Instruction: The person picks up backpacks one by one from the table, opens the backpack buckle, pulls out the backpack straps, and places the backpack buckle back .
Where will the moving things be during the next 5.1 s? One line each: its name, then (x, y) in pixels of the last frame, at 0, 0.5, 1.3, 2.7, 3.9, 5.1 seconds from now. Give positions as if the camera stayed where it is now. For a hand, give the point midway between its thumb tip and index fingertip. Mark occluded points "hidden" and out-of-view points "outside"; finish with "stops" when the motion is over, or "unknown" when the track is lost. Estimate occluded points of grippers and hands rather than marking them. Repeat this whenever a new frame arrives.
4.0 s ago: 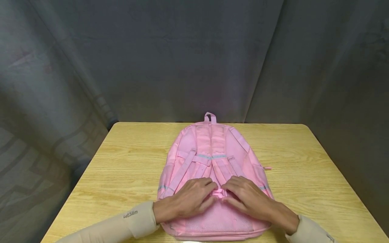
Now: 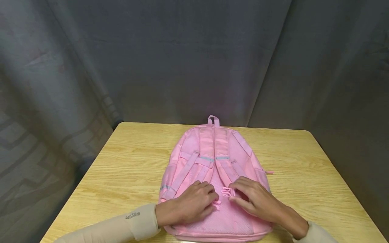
left hand: (219, 207) (218, 186) (226, 190) (228, 191) stops

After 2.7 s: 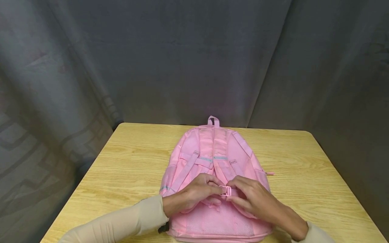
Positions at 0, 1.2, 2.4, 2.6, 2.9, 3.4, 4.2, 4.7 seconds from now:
right hand: (229, 196) (237, 198) stops

